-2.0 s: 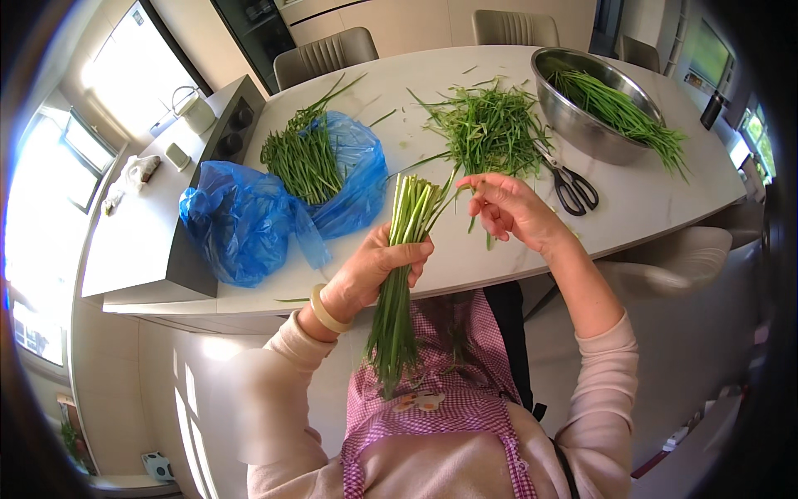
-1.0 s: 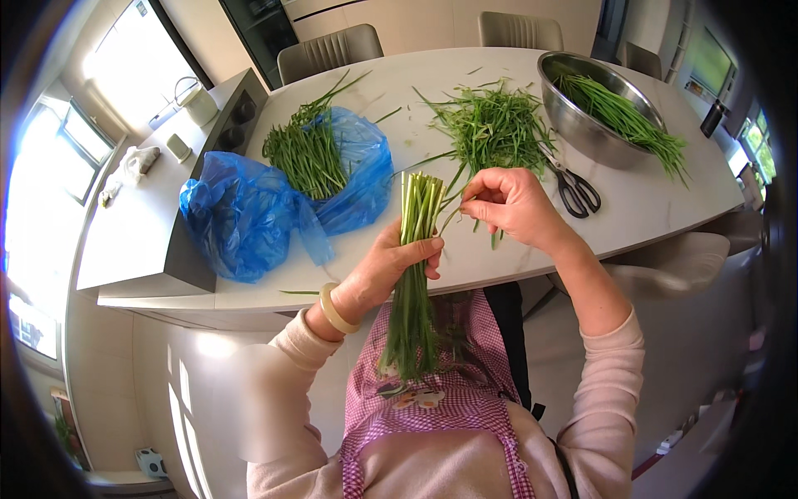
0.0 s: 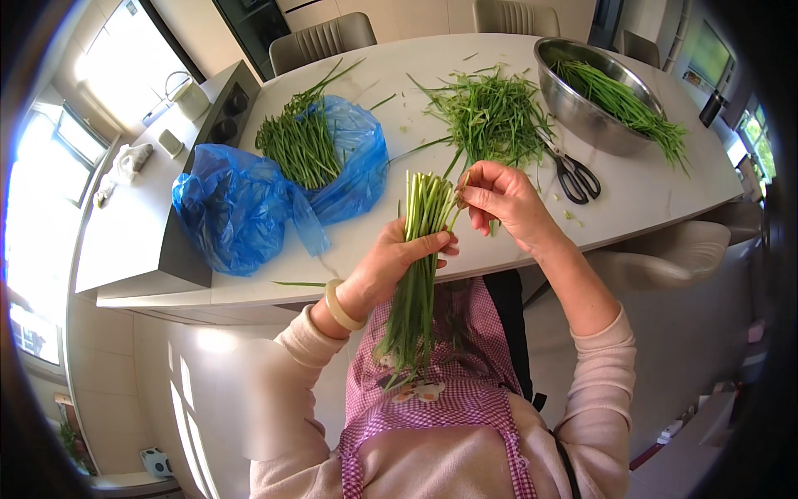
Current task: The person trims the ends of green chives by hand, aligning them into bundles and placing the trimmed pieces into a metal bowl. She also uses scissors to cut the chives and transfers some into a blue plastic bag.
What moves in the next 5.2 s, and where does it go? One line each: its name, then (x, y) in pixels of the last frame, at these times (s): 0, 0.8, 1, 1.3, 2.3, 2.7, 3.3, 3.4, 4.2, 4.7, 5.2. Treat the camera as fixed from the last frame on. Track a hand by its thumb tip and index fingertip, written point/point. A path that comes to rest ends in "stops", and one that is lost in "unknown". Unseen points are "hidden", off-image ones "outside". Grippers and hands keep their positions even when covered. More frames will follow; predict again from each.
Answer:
bundle of green chives: (418, 272) (390, 254) (413, 260) (417, 262) (435, 275) (420, 274) (425, 239) (426, 232) (440, 224) (439, 229) (439, 235)
black-handled scissors: (567, 167) (567, 167) (567, 167) (567, 167) (567, 167) (558, 156) (591, 162) (597, 167) (516, 168) stops
left hand: (448, 233)/(448, 225) (410, 216)/(421, 210) (434, 224)/(443, 210) (444, 231)/(451, 217) (460, 234)/(470, 240) (446, 224)/(448, 239) (449, 181)/(459, 194) (445, 171)/(456, 184) (466, 160)/(477, 174) (472, 164)/(480, 179) (482, 177)/(489, 193)
right hand: (465, 190)/(463, 191) (495, 176)/(491, 177) (453, 186)/(447, 187) (454, 193)/(445, 190) (460, 205)/(453, 202) (561, 177)/(567, 162) (589, 176)/(591, 161) (591, 176)/(589, 165) (516, 205)/(506, 163) (525, 190)/(516, 168) (524, 188)/(514, 169)

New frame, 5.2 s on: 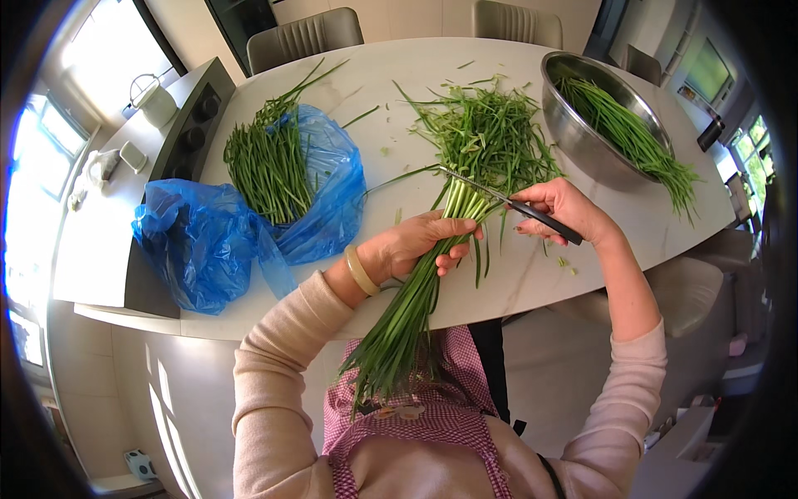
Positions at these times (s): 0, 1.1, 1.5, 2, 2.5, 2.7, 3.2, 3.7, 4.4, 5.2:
bundle of green chives: (421, 284) (416, 332) (486, 226) (531, 226) (474, 240) (489, 232) (684, 149) hidden hidden hidden
black-handled scissors: (517, 207) (562, 202) stops
bundle of green chives: hidden hidden hidden hidden hidden hidden hidden hidden (277, 170) (295, 161)
blue plastic bag: (243, 225) (243, 225) (243, 225) (243, 225) (243, 225) (243, 225) (243, 225) (243, 225) (235, 234) (224, 228)
left hand: (475, 221)/(481, 238) (483, 313)/(475, 310) (440, 288)/(432, 282) (383, 251)/(358, 119) (516, 258)/(502, 260) (512, 259)/(506, 256) (453, 272)/(456, 263) (318, 218)/(308, 196) (287, 267)/(271, 251) (291, 255)/(267, 222)
right hand: (520, 235)/(510, 208) (474, 267)/(457, 247) (592, 171)/(588, 168) (636, 163)/(638, 165) (598, 178)/(641, 106) (519, 245)/(520, 189) (661, 117)/(662, 108) (439, 106)/(436, 96) (279, 194)/(299, 177) (295, 187)/(306, 182)

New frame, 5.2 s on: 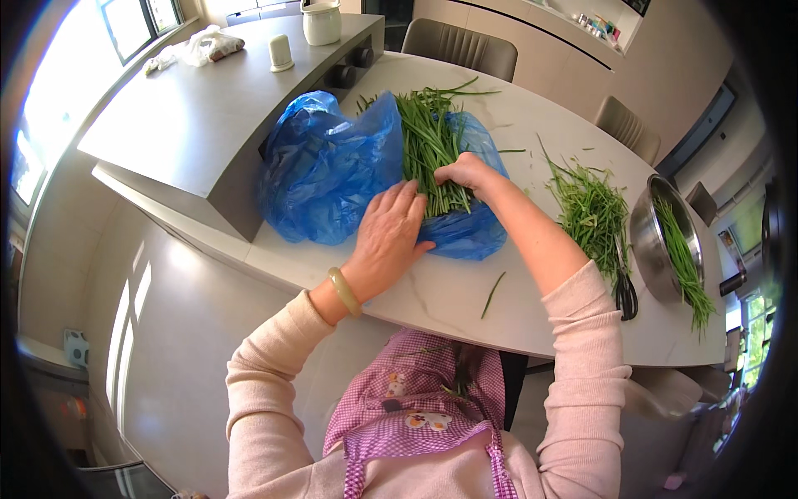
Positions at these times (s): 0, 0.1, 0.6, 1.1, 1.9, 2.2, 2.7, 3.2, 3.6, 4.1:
bundle of green chives: (443, 156) (441, 151) (446, 152) (470, 145) (497, 129) (542, 97) (571, 125) (565, 162) (536, 146) (557, 217)
blue plastic bag: (370, 181) (370, 176) (372, 175) (371, 176) (375, 177) (374, 179) (370, 169) (354, 168) stops
left hand: (428, 239)/(426, 200) (430, 242)/(428, 203) (435, 249)/(434, 206) (438, 252)/(434, 206) (441, 254)/(434, 206) (439, 249)/(436, 199) (441, 223)/(440, 206) (512, 218)/(508, 195) (574, 211)/(570, 204) (563, 244)/(554, 230)
right hand: (433, 178)/(439, 179) (440, 168)/(442, 168) (442, 174)/(452, 169) (470, 168)/(471, 165) (495, 136)/(487, 137) (541, 103)/(527, 105) (561, 141)/(546, 142) (550, 204)/(539, 187) (513, 233)/(533, 201) (501, 248)/(503, 222)

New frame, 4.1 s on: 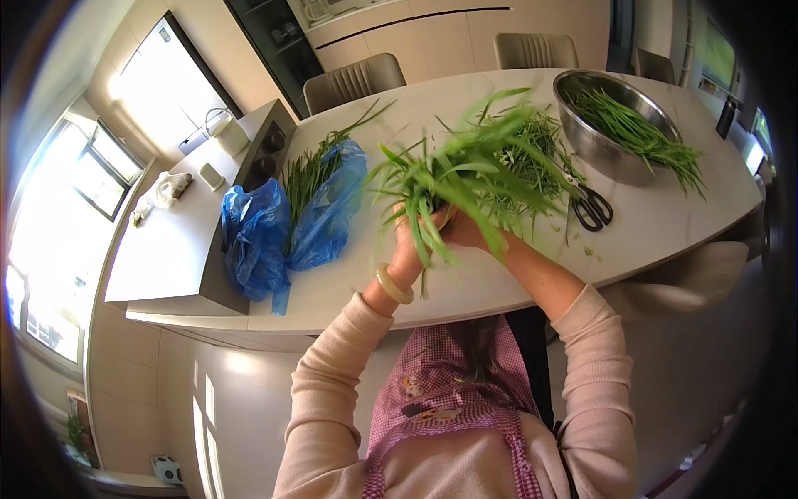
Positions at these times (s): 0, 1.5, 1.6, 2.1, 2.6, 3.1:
bundle of green chives: (449, 181) (427, 241) (426, 241) (417, 242) stops
left hand: (452, 202)/(443, 195) (441, 209)/(456, 204) (439, 210)/(455, 202) (432, 207)/(443, 201) (433, 204)/(441, 208) (432, 205)/(437, 210)
right hand: (420, 234)/(415, 212) (447, 170)/(453, 185) (451, 176)/(458, 192) (470, 167)/(459, 180) (465, 175)/(464, 182) (490, 151)/(486, 156)

